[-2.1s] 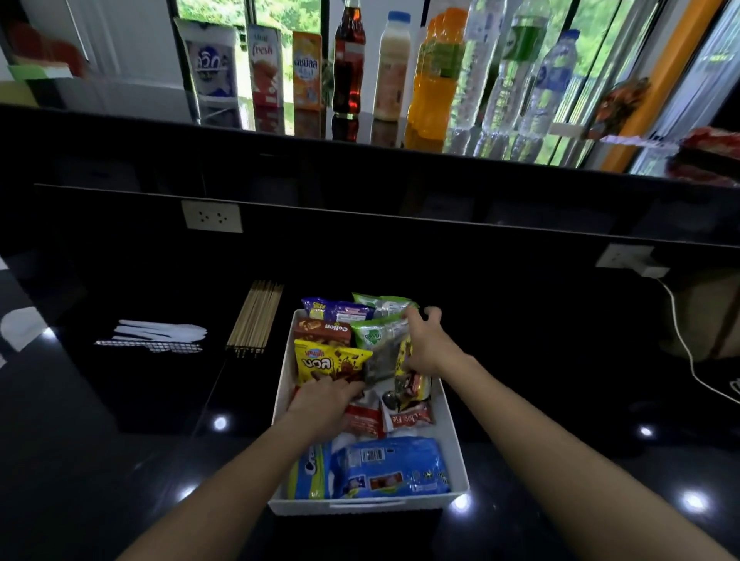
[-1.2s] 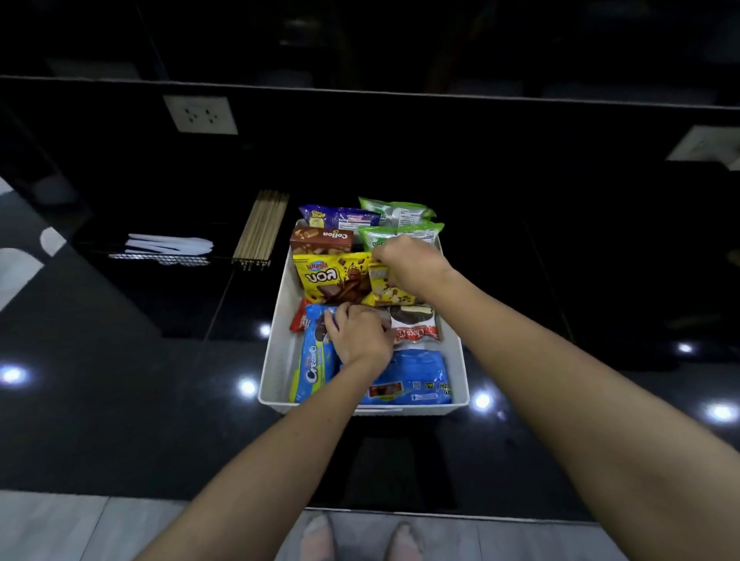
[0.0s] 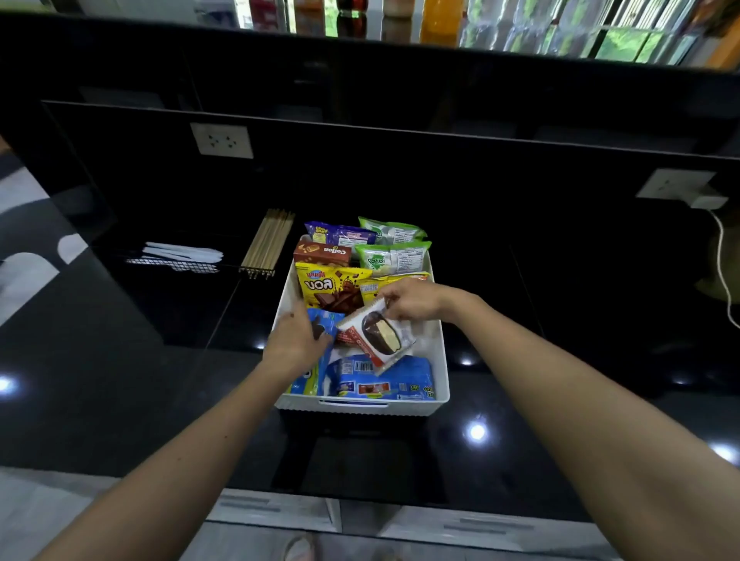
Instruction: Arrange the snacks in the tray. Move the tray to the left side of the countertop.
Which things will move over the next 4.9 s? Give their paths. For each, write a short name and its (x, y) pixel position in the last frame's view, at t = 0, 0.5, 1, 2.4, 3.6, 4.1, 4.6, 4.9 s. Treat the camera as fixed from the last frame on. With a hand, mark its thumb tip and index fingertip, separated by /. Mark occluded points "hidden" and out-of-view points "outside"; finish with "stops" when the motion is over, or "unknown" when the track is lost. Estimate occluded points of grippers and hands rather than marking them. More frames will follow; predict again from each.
white plastic tray: (361, 335) (361, 335) (361, 335) (352, 334) outside outside outside outside
Choco Pie packet: (378, 335) outside stops
blue Cream-O cookie pack: (314, 350) (333, 337) (341, 374) outside stops
long red snack pack: (346, 338) (371, 333) (336, 330) (329, 350) stops
left hand: (331, 332)/(307, 305) (331, 358)/(353, 317) (317, 353)/(344, 329) (314, 333)/(283, 277) outside unknown
right hand: (386, 315)/(384, 317) (393, 329)/(383, 335) (354, 327)/(336, 321) (426, 354)/(443, 302) (64, 158)/(94, 138) unknown

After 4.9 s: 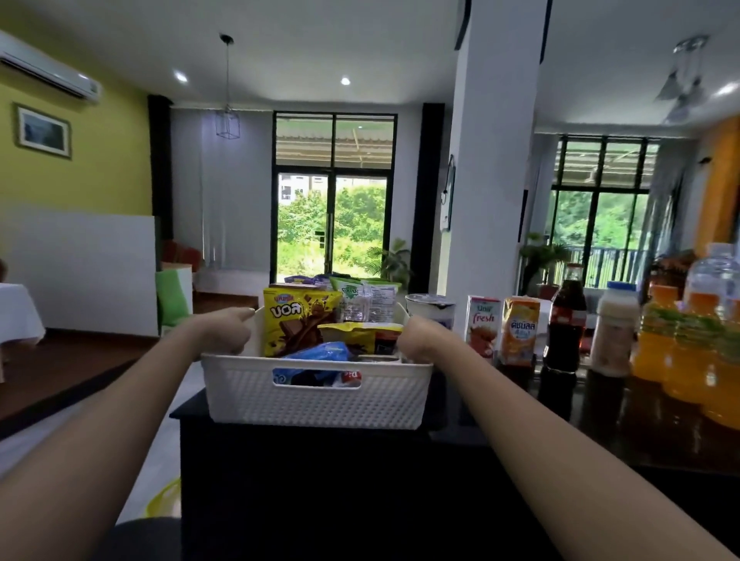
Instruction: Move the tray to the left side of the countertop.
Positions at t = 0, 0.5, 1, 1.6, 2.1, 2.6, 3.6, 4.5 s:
white plastic tray: (320, 368) (317, 367) (297, 359) stops
yellow chocolate snack bag: (299, 320) (299, 320) (300, 317) (302, 314) (301, 315) (298, 316) (272, 308) (272, 308)
green snack bag: (367, 301) (367, 301) (348, 298) (340, 298) (360, 295) (347, 300) (332, 300) (332, 300)
green snack bag: hidden hidden hidden hidden hidden hidden (365, 284) (385, 272)
purple snack bag: (306, 281) (306, 281) (306, 281) (306, 281) (306, 281) (306, 281) (306, 281) (290, 263)
left hand: (234, 339)/(254, 305) (247, 302)/(261, 275) (306, 291)/(299, 268) (289, 305)/(294, 282) (281, 307)/(294, 279) (281, 310)/(290, 283) (297, 264)/(291, 257) (297, 232)/(304, 223)
right hand: (403, 343)/(405, 350) (404, 316)/(400, 316) (354, 287)/(341, 272) (347, 295)/(347, 265) (370, 272)/(381, 273) (382, 299)/(374, 290) (374, 280)/(369, 275) (389, 241)/(382, 249)

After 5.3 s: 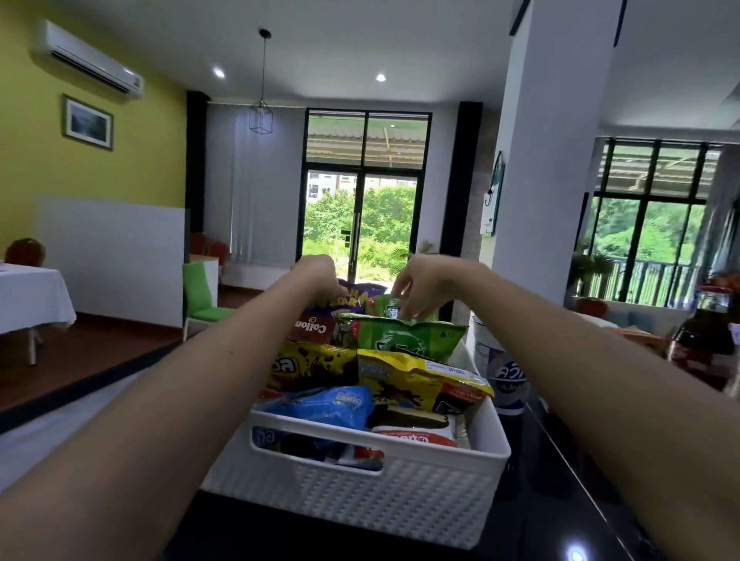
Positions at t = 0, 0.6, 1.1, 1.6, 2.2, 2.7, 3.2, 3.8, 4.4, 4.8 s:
yellow chocolate snack bag: (310, 364) (310, 364) (322, 358) (321, 353) (310, 363) (310, 363) (310, 363) (310, 363) (310, 363) (304, 367)
green snack bag: (399, 308) (391, 306) (390, 305) (403, 302) (421, 285) (431, 292) (413, 295) (412, 323) (406, 315) (406, 315)
purple snack bag: (353, 298) (349, 299) (343, 303) (343, 303) (343, 303) (343, 303) (333, 288) (357, 304) (351, 307) (351, 307)
brown Collon box: (314, 329) (314, 329) (314, 329) hidden hidden (314, 320) (313, 320) (313, 320) (305, 341) (325, 314)
left hand: (343, 290)/(328, 294) (350, 269)/(357, 269) (309, 357)/(324, 343) (333, 336)/(359, 303) (342, 275)/(356, 256) (330, 312)/(325, 312) (334, 260)/(342, 242) (346, 268)/(347, 286) (348, 344)/(335, 336) (279, 327)/(283, 328)
right hand: (403, 317)/(398, 301) (402, 316)/(399, 294) (409, 315)/(405, 301) (390, 293)/(413, 298) (437, 263)/(431, 251) (460, 266)/(446, 261) (434, 263)/(424, 257) (423, 300)/(401, 303) (391, 281)/(378, 281) (447, 374)/(377, 359)

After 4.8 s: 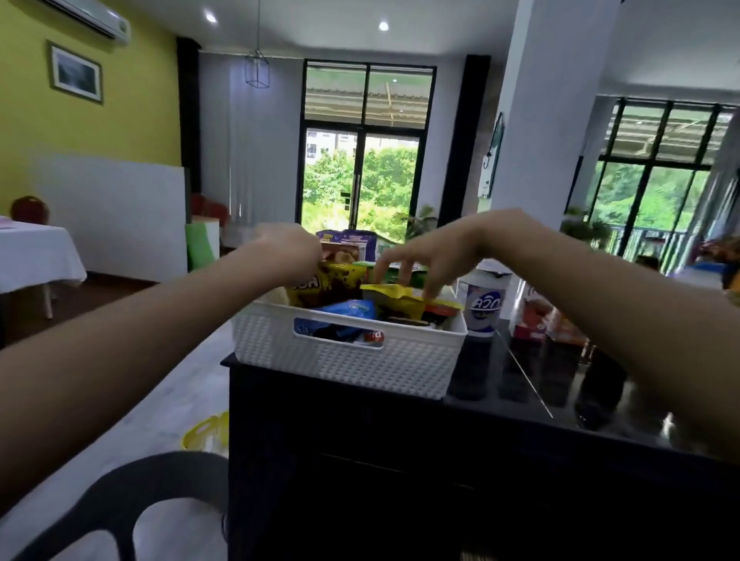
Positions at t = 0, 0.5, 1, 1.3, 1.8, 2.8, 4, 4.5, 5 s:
yellow chocolate snack bag: (325, 283) (349, 281) (325, 235) (361, 266) (355, 277) (349, 270) (350, 268) (334, 266) (334, 266)
yellow cartoon snack bag with dark back: (407, 303) (406, 292) (418, 264) (408, 285) (397, 290) (409, 274) (398, 288) (401, 298) (409, 273)
left hand: (302, 261)/(303, 264) (343, 262)/(324, 282) (321, 199)/(315, 195) (321, 232)/(338, 240) (325, 270)/(332, 272) (332, 280)/(336, 250) (339, 282)/(337, 250) (303, 267)/(275, 244) (282, 292)/(271, 291)
right hand: (429, 294)/(378, 285) (449, 296)/(428, 292) (460, 231)/(439, 218) (447, 262)/(447, 281) (426, 265)/(437, 269) (430, 259)/(418, 240) (398, 251)/(403, 245) (373, 274)/(376, 274) (335, 322)/(334, 302)

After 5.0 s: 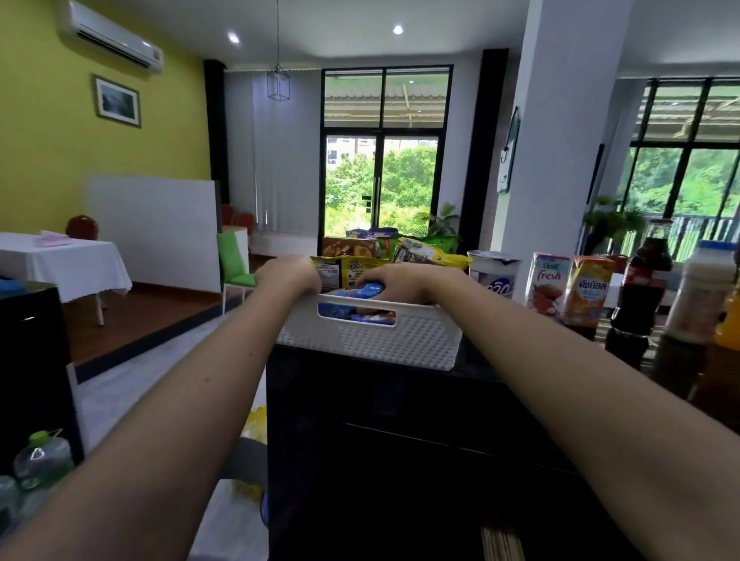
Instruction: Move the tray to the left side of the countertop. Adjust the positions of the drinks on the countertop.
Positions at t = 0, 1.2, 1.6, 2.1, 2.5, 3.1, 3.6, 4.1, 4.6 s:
white plastic tray: (372, 320) (375, 301) (371, 300) (363, 293) stops
blue Cream-O cookie pack: (356, 295) (371, 281) stops
left hand: (309, 283)/(299, 283) (371, 294)/(331, 271) (365, 310)/(333, 269) (439, 345)/(404, 291) (600, 415)/(548, 358) (602, 379)/(546, 350) (532, 323)/(471, 288) (509, 301)/(465, 288) (510, 318)/(467, 301)
right hand: (355, 306)/(354, 291) (411, 306)/(423, 294) (455, 329)/(438, 284) (561, 393)/(549, 330) (718, 461)/(685, 390) (653, 387)/(639, 373) (589, 340)/(594, 338) (596, 319)/(601, 324) (605, 322)/(606, 322)

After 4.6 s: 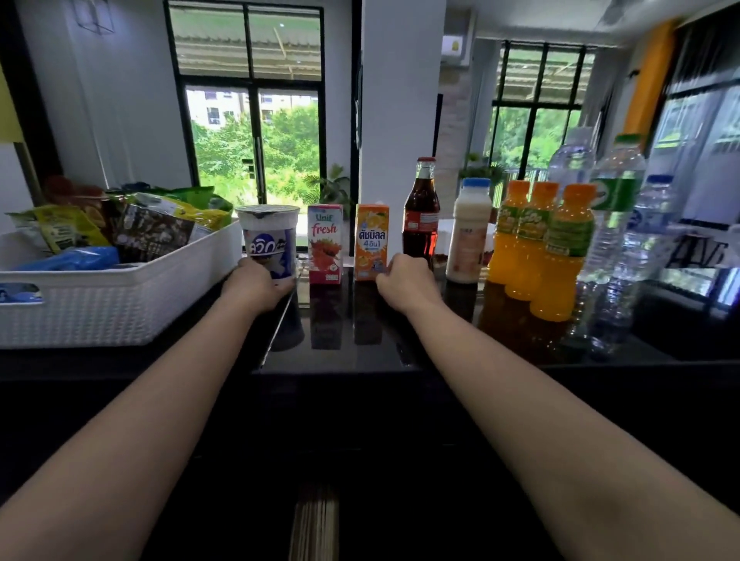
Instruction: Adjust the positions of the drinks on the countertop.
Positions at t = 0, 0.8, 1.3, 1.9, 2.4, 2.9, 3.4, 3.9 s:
left hand: (293, 281)/(249, 267) (464, 331)/(417, 310) (471, 319)/(423, 297) stops
right hand: (381, 273)/(389, 272) (535, 302)/(590, 278) (522, 301)/(552, 300) (538, 302)/(570, 275) (537, 297)/(569, 276) (540, 297)/(568, 284) (541, 295)/(572, 274) (540, 294)/(562, 279)

